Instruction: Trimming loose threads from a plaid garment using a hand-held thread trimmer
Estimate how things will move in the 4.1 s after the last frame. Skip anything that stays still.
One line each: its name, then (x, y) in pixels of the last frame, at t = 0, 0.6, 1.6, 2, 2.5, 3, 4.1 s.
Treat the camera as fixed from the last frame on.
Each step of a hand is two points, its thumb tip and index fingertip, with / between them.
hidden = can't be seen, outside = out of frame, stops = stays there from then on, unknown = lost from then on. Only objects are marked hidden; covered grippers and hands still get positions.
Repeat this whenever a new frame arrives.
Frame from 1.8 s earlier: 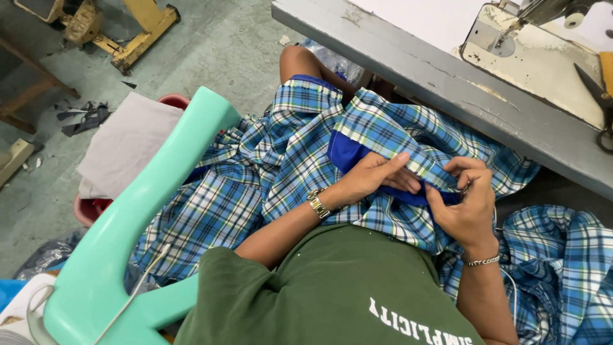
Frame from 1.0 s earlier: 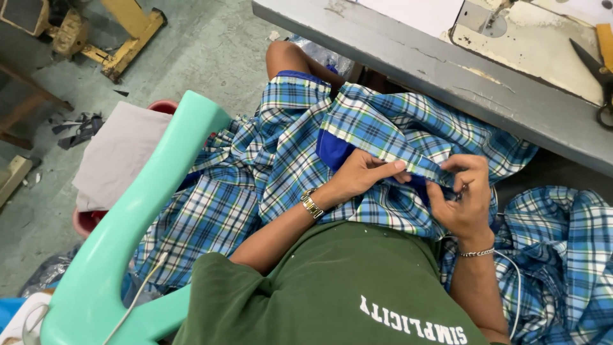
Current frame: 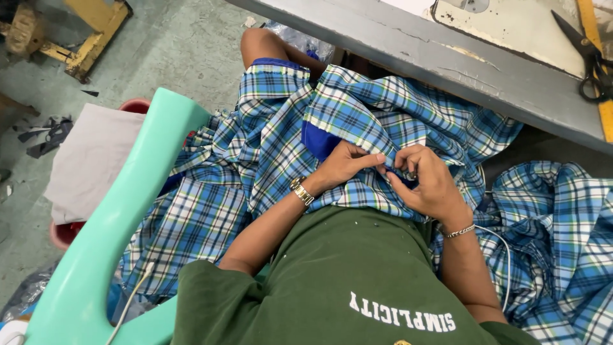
red-handled thread snips: (410, 175) (409, 178) (407, 182) (401, 185) (424, 159) (399, 164) (400, 168)
left hand: (389, 155)/(372, 177) (389, 154)/(376, 175) (384, 163)/(368, 181) (389, 156)/(364, 182) (396, 144)/(395, 164) (389, 136)/(384, 173) (386, 140)/(370, 177)
right hand: (390, 169)/(412, 176) (395, 168)/(411, 178) (399, 171)/(407, 180) (395, 174)/(405, 184) (422, 164)/(419, 151) (387, 164)/(404, 159) (387, 162)/(402, 163)

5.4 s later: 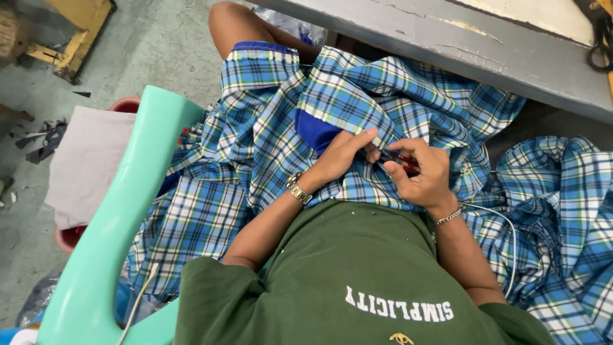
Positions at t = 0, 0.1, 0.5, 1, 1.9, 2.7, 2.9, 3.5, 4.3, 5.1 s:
red-handled thread snips: (401, 162) (397, 162) (391, 162) (387, 162) (385, 161) (397, 155) (399, 153) (397, 154) (402, 151) (389, 152)
left hand: (377, 132)/(379, 162) (377, 131)/(380, 162) (376, 133)/(378, 160) (382, 134)/(385, 156) (370, 119)/(352, 152) (372, 125)/(379, 153) (373, 126)/(382, 150) (373, 129)/(378, 160) (368, 131)/(382, 158) (365, 133)/(375, 161)
right hand: (386, 162)/(393, 148) (383, 162)/(389, 149) (378, 164)/(384, 151) (375, 163)/(381, 151) (371, 162)/(379, 147) (385, 155)/(395, 144) (386, 154)/(398, 142) (386, 154)/(399, 147) (389, 154)/(401, 142) (378, 154)/(391, 148)

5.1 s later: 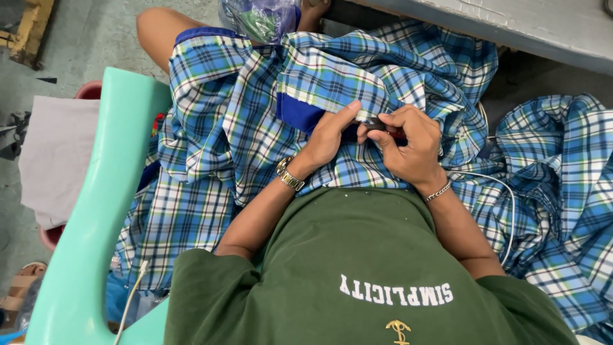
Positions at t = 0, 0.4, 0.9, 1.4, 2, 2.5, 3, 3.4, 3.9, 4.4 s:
blue plaid garment with blue lining: (347, 93) (347, 93) (348, 93) (351, 95) (351, 94) (348, 85) (351, 84) (353, 84) (360, 76) (363, 86)
red-handled thread snips: (383, 127) (383, 126) (383, 127) (382, 130) (380, 130) (394, 120) (430, 113) (429, 128) (449, 143) (466, 123)
left hand: (356, 107)/(368, 137) (356, 106)/(367, 139) (360, 106)/(366, 141) (361, 111)/(365, 148) (354, 111)/(355, 149) (343, 88)/(359, 125) (337, 86)/(360, 111) (290, 74)/(311, 92) (387, 85)/(406, 116) (311, 67)/(312, 104)
right hand: (371, 129)/(385, 121) (372, 128)/(385, 123) (369, 130)/(384, 123) (369, 134)/(384, 126) (368, 133)/(381, 128) (374, 121)/(389, 112) (406, 104)/(413, 99) (403, 109)/(409, 113) (421, 114)/(427, 123) (451, 117)/(447, 108)

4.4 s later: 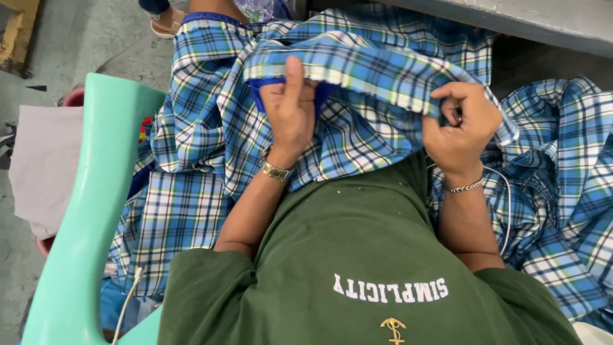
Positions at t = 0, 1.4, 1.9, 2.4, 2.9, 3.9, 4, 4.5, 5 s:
blue plaid garment with blue lining: (350, 81) (341, 72) (344, 71) (338, 75) (334, 85) (333, 95) stops
red-handled thread snips: (457, 115) (442, 87) (461, 92) (430, 103) (421, 106) (399, 122) (398, 122) stops
left hand: (293, 65)/(297, 103) (313, 71)/(301, 43) (342, 71)/(348, 51) (369, 75)/(383, 110) (357, 98)/(385, 126) (369, 112)/(389, 123) stops
right hand: (442, 109)/(437, 101) (419, 94)/(436, 73) (453, 101)/(464, 82) (410, 119)/(427, 90) (413, 121)/(432, 92) (394, 126)/(407, 116) (392, 127)/(407, 116) (388, 126)/(402, 114) (386, 128)/(400, 114)

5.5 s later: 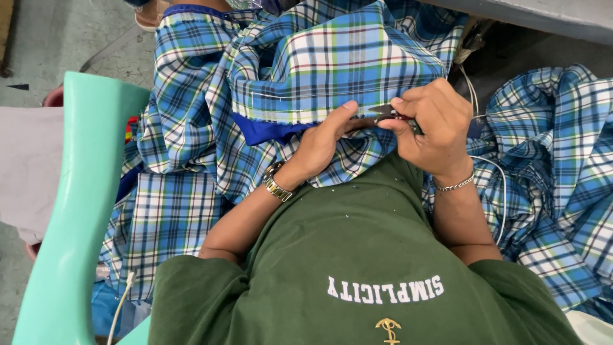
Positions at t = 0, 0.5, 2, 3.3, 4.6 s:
left hand: (359, 103)/(377, 114) (355, 101)/(378, 120) (351, 104)/(383, 125) (358, 108)/(375, 122) (365, 107)/(380, 120)

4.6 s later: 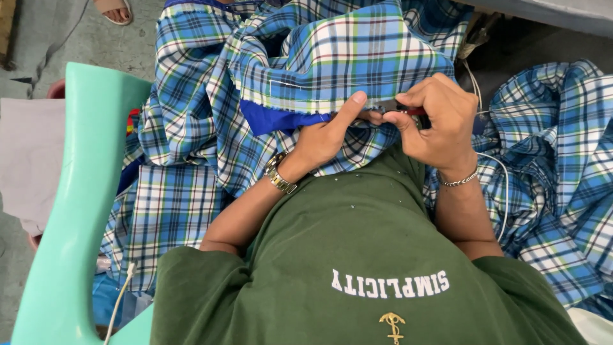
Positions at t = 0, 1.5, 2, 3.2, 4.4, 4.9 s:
blue plaid garment with blue lining: (328, 80) (325, 81) (320, 77) (331, 77) (334, 65) (330, 69)
red-handled thread snips: (395, 107) (383, 117) (391, 117) (397, 127) (427, 92) (407, 96)
left hand: (366, 98)/(381, 113) (347, 108)/(346, 113) (312, 114)/(327, 119) (361, 90)/(354, 131) (359, 73)/(370, 101) (370, 79)/(357, 122)
right hand: (385, 111)/(403, 104) (373, 122)/(386, 109) (382, 127)/(390, 107) (366, 104)/(375, 103) (416, 109)/(428, 80) (395, 106)/(407, 86)

